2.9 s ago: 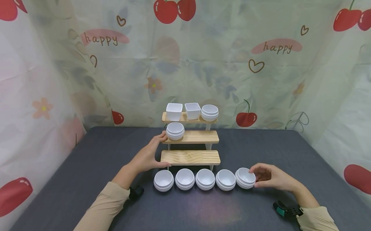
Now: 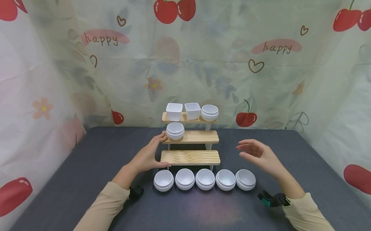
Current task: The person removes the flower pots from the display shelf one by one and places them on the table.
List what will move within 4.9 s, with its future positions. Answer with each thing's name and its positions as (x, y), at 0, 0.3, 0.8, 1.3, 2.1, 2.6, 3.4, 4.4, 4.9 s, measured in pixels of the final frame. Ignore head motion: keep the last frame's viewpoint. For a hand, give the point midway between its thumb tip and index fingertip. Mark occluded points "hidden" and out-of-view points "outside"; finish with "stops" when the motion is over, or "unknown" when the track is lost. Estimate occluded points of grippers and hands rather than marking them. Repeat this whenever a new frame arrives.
right hand: (238, 148) (228, 145) (210, 142) (194, 135) (181, 131) (179, 131) (180, 131) (183, 133) (185, 135)

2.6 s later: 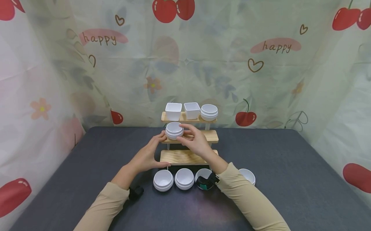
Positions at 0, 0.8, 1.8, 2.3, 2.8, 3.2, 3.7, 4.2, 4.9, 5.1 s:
round white ribbed flower pot: (174, 131) (175, 131) (179, 132) (180, 134) (182, 136) (184, 137) (185, 140) (186, 144) (185, 149) (185, 151)
right hand: (178, 131) (179, 131) (182, 133) (185, 135) (187, 137) (189, 138) (190, 141) (191, 144) (190, 150) (190, 152)

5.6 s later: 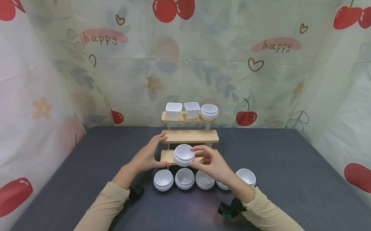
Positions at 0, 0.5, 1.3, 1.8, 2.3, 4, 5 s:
round white ribbed flower pot: (184, 155) (183, 160) (180, 167) (178, 173) (174, 181) (165, 196) (161, 201)
right hand: (190, 156) (188, 160) (186, 166) (184, 172) (181, 180) (172, 194) (169, 198)

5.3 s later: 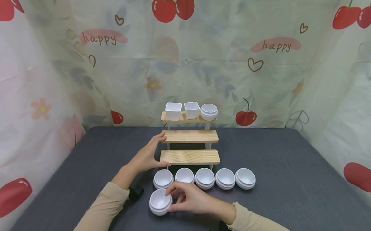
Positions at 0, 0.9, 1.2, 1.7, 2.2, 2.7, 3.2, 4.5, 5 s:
right hand: (168, 200) (169, 200) (169, 200) (169, 200) (169, 198) (174, 182) (184, 164) (213, 113) (210, 112)

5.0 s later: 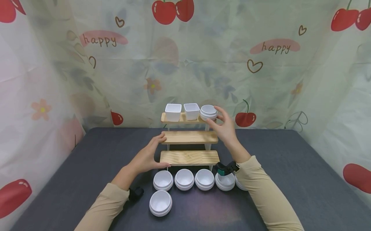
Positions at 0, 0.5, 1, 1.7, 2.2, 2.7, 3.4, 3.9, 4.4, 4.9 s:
round white ribbed flower pot: (209, 113) (209, 113) (210, 113) (211, 113) (209, 116) (208, 119) (207, 124) (206, 128) (205, 131) (204, 136)
right hand: (210, 113) (209, 113) (210, 114) (212, 114) (210, 118) (210, 121) (209, 126) (208, 130) (208, 135) (207, 140)

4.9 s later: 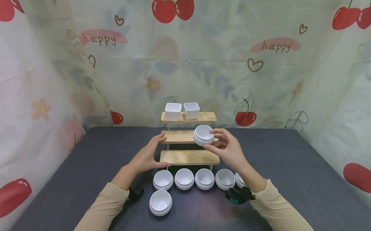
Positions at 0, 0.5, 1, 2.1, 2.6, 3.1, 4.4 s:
round white ribbed flower pot: (204, 135) (203, 140) (201, 144) (196, 155) (194, 162) (192, 170) (189, 183)
right hand: (207, 139) (206, 144) (205, 148) (201, 159) (199, 166) (198, 172) (196, 185)

